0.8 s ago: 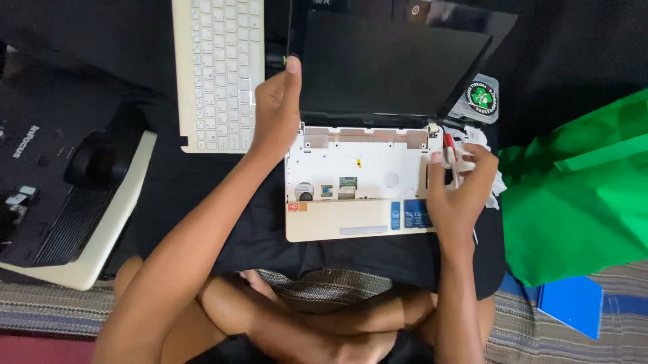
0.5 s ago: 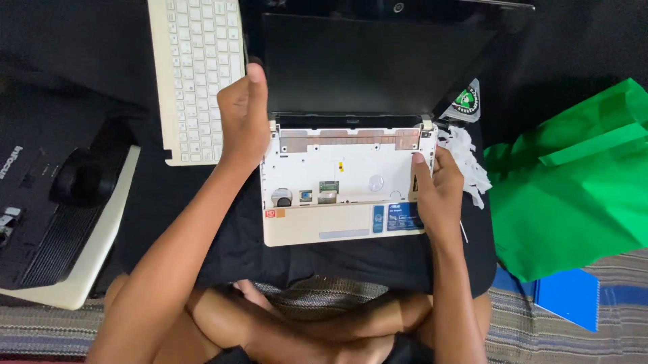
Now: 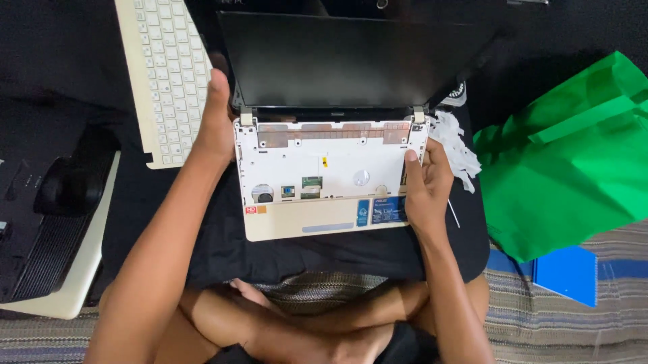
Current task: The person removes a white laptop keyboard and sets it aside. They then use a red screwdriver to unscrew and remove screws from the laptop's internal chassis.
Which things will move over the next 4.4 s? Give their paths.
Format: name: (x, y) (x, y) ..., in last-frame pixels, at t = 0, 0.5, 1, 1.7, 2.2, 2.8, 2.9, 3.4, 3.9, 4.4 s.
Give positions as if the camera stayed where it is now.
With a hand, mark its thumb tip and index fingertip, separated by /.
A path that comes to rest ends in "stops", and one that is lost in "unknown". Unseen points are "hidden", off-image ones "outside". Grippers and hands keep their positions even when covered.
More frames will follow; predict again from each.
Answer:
white netbook laptop with black screen: (334, 125) (341, 123) (333, 118) (334, 124) (335, 123) (342, 114) (340, 107) stops
red-handled screwdriver: (452, 210) (452, 210) (444, 170) (528, 198) (411, 263) (472, 295) (465, 292) (414, 269) (391, 237) (387, 234)
left hand: (217, 74)/(264, 65) (240, 83)/(278, 72) (246, 87)/(274, 81) (238, 82)/(282, 88) (243, 87)/(279, 94) (285, 96)/(265, 132) (281, 98)/(275, 123) (268, 79)/(263, 98) (271, 81)/(267, 94) (270, 82)/(267, 88)
right hand: (412, 153)/(407, 141) (425, 150)/(411, 141) (446, 194)/(460, 190) (486, 208)/(480, 209) (399, 224)/(370, 233) (465, 270)/(438, 255) (457, 261)/(450, 259) (424, 285)/(402, 249) (402, 247)/(387, 234) (377, 240)/(377, 243)

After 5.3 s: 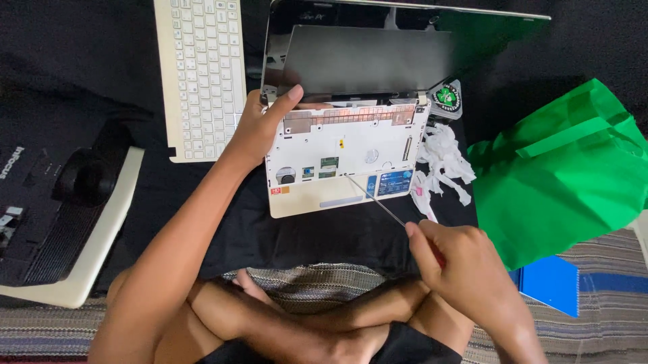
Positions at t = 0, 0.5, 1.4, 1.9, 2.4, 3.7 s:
red-handled screwdriver: (402, 223) (400, 220) (394, 218) (394, 214) (395, 213) (389, 202)
left hand: (297, 91)/(294, 95) (300, 91)/(295, 111) (298, 90)/(296, 103) (296, 90)/(293, 109) (299, 90)/(294, 110) (297, 93)/(284, 120)
right hand: (410, 232)/(437, 261) (394, 230)/(434, 242) (398, 226)/(417, 241) (399, 222)/(414, 246) (407, 220)/(413, 241) (418, 216)/(408, 231)

